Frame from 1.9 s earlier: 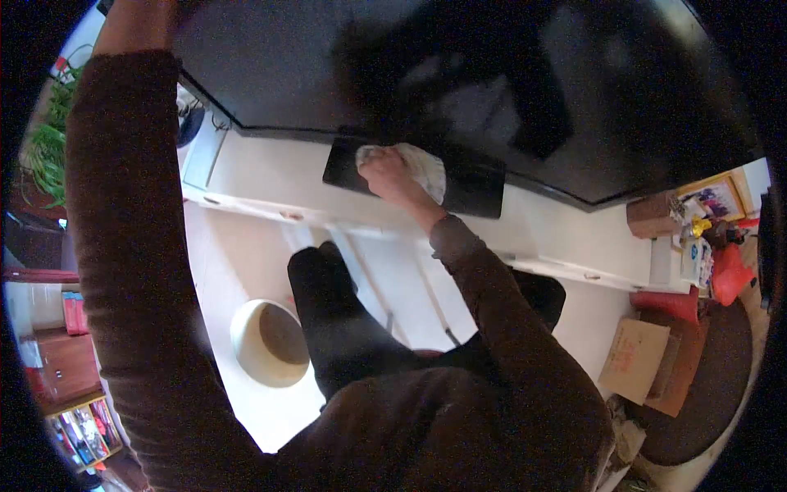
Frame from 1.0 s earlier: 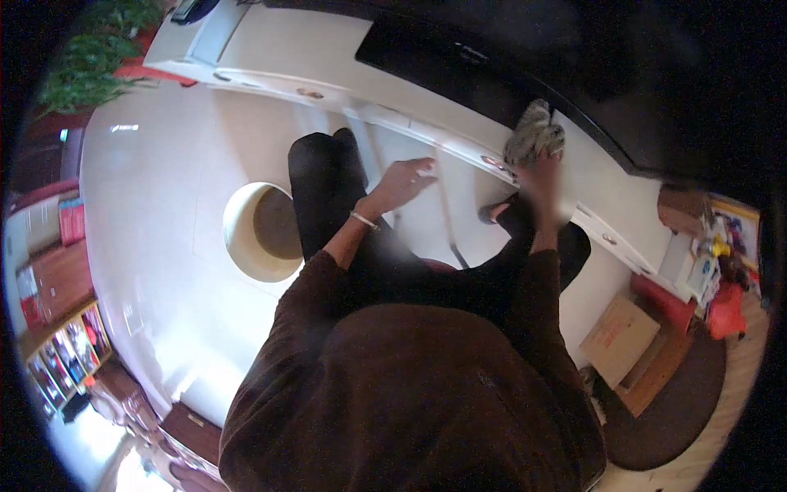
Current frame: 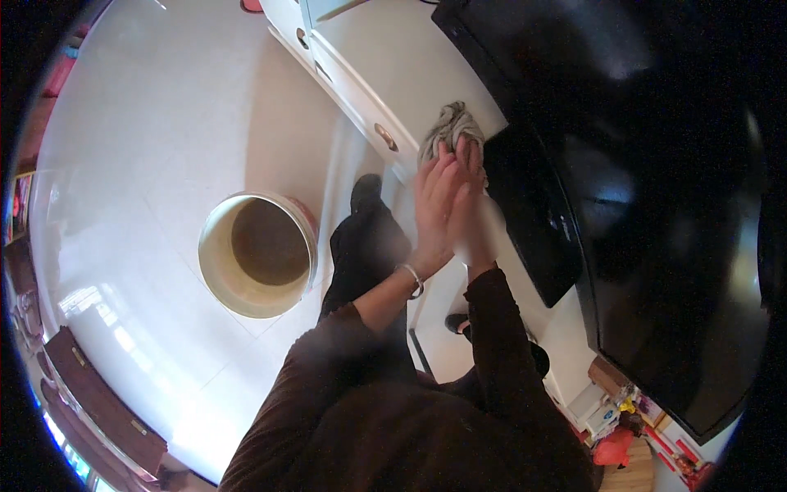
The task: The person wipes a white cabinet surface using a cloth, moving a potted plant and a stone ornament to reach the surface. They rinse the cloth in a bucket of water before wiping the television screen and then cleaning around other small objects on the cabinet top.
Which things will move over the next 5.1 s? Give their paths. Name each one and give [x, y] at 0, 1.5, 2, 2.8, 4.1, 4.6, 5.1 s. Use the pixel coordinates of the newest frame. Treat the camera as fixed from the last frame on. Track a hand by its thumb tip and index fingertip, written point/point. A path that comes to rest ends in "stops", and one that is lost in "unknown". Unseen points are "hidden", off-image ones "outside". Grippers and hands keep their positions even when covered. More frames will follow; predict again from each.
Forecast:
grey cleaning cloth: [453, 133] [459, 210] [441, 320] [465, 301] [582, 361] [560, 350] [549, 327]
red round stool with metal legs: [424, 373] [424, 373] [424, 373] hidden [403, 323] [342, 333] [415, 394]
left hand: [464, 188]/[458, 163] [421, 138]/[424, 128] [482, 248]/[472, 240] [490, 309]/[511, 290] [592, 365]/[619, 347] [564, 354]/[577, 359] [530, 336]/[559, 334]
right hand: [437, 170]/[453, 140] [435, 212]/[436, 188] [463, 311]/[461, 305] [495, 294]/[481, 271] [392, 322]/[395, 320] [366, 340]/[366, 324] [452, 383]/[447, 371]

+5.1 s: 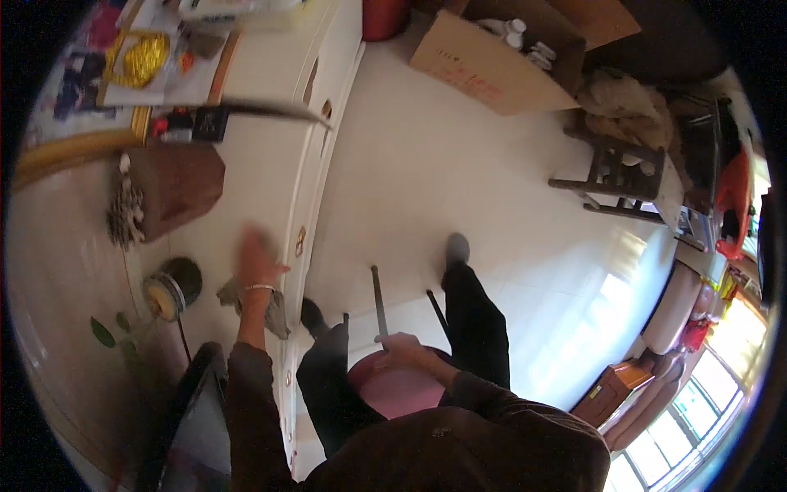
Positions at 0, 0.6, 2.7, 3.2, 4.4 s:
grey cleaning cloth: [258, 293] [248, 290] [261, 275] [241, 225] [258, 165]
red round stool with metal legs: [400, 384] [444, 223] [451, 116] [402, 137] hidden
left hand: [285, 265]/[247, 217] [282, 275]/[235, 229] [270, 220]/[262, 217] [231, 205]/[183, 248] [135, 207]/[103, 206]
right hand: [376, 363]/[376, 336] [489, 161]/[488, 160] [464, 118]/[467, 115] [408, 144]/[409, 141] [282, 153]/[249, 141]

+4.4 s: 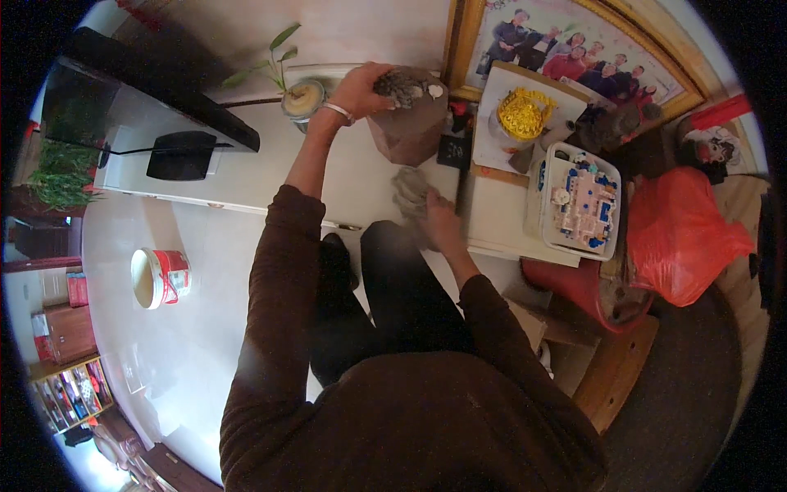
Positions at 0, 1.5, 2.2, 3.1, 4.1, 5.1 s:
grey cleaning cloth: [413, 199] [412, 203] [412, 203] [412, 203] [412, 203] [407, 99]
pine cone: [398, 86] [323, 165] stops
small white shell pieces: [435, 90] [411, 89] [415, 81] [417, 83] [365, 215] hidden
left hand: [391, 100]/[397, 65] [358, 130]/[350, 122] [373, 160]/[384, 153] [393, 159]/[407, 154] [346, 187]/[372, 181] [414, 148]/[368, 116]
right hand: [422, 216]/[432, 188] [407, 100]/[404, 85] [408, 80]/[419, 75] [406, 79]/[422, 82] [369, 227]/[370, 214] [389, 95]/[403, 68]

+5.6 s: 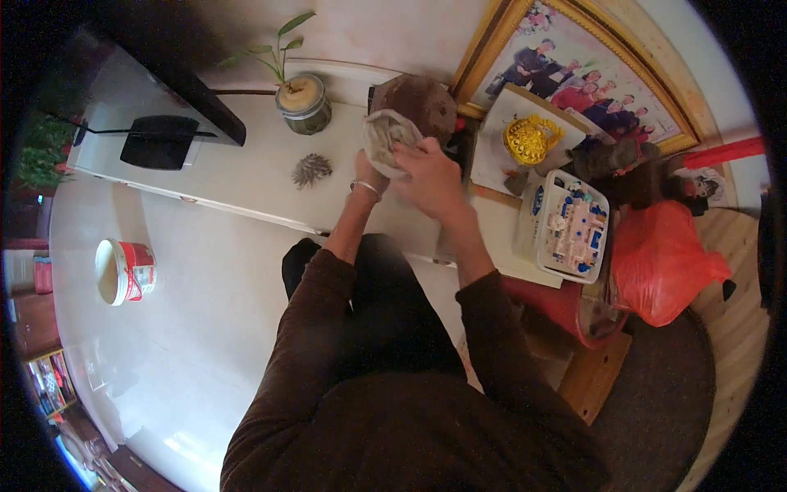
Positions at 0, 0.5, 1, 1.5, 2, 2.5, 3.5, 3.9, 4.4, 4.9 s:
grey cleaning cloth: [393, 138] [402, 99] [416, 134] [425, 120] [418, 126] [427, 114] [447, 167] [429, 195] [417, 214] [352, 191]
brown faceted ornament block: [416, 108] [391, 120] [417, 114] [394, 113] [401, 114] [407, 124] [411, 125] [412, 127] [391, 139] [297, 147]
left hand: [396, 150]/[393, 139] [394, 158]/[361, 120] [403, 157]/[375, 125] [387, 158]/[360, 117] [381, 151]/[362, 114] [405, 153]/[373, 112] [323, 170]/[315, 165] [370, 141]/[374, 118] [350, 169]/[359, 146] [261, 185]/[272, 185]
right hand: [397, 180]/[398, 156] [384, 106]/[388, 89] [416, 158]/[416, 130] [429, 105]/[441, 88] [414, 166]/[420, 138] [416, 99]/[426, 76] [458, 166]/[477, 155] [430, 180]/[447, 167] [414, 209]/[420, 191] [338, 209]/[347, 172]

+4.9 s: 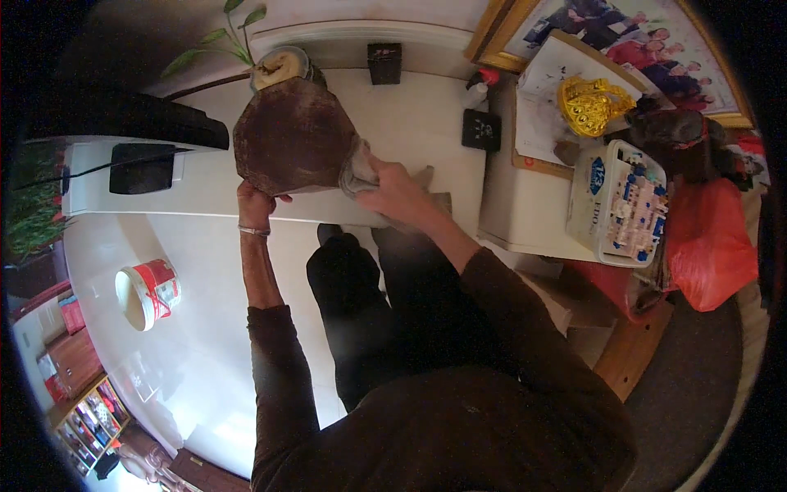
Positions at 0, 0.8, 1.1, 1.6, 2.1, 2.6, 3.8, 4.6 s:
grey cleaning cloth: [375, 178] [343, 107] [422, 164] [419, 175] [411, 150] [377, 98] [427, 114] [439, 179]
small black box: [385, 63] [385, 63] [385, 63] [397, 61] [390, 183] [365, 177] [372, 176] [395, 182]
left hand: [267, 178]/[279, 176] [386, 121]/[351, 84] [371, 84]/[329, 63] [394, 79]/[377, 65] [389, 201]/[372, 175] [370, 194]/[353, 175] [380, 189]/[360, 168] [384, 188]/[369, 168]
right hand: [362, 195]/[365, 147] [347, 142]/[333, 120] [356, 147]/[358, 118] [419, 210]/[417, 177] [410, 173]/[419, 143] [357, 107]/[352, 88] [411, 95]/[423, 74] [424, 209]/[419, 183]

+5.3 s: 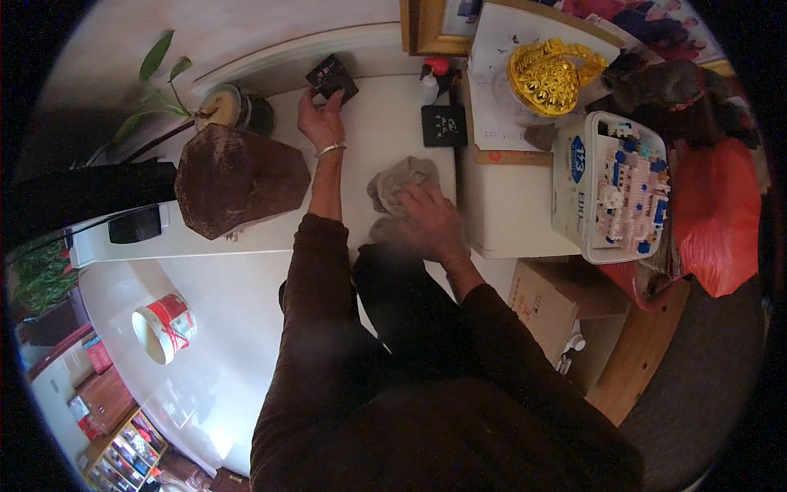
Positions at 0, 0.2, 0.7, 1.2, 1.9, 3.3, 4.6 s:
grey cleaning cloth: [401, 191] [402, 190] [404, 181] [409, 182] [425, 183] [406, 193] [394, 190]
pine cone: [234, 234] [234, 234] [234, 234] [239, 216] [246, 198] [192, 197] [192, 197]
small white bottle: [428, 89] [428, 89] [428, 89] [428, 89] [428, 89] [428, 89] [307, 107]
left hand: [336, 91]/[314, 85] [338, 96]/[319, 92] [296, 198]/[325, 197] [243, 121]/[227, 113] [248, 206]/[216, 199] [214, 210]/[158, 208] [326, 109]/[311, 113]
right hand: [402, 222]/[402, 192] [403, 222]/[404, 194] [405, 210]/[404, 181] [412, 203]/[410, 176] [420, 198]/[418, 172] [399, 209]/[400, 182] [397, 216]/[396, 191]

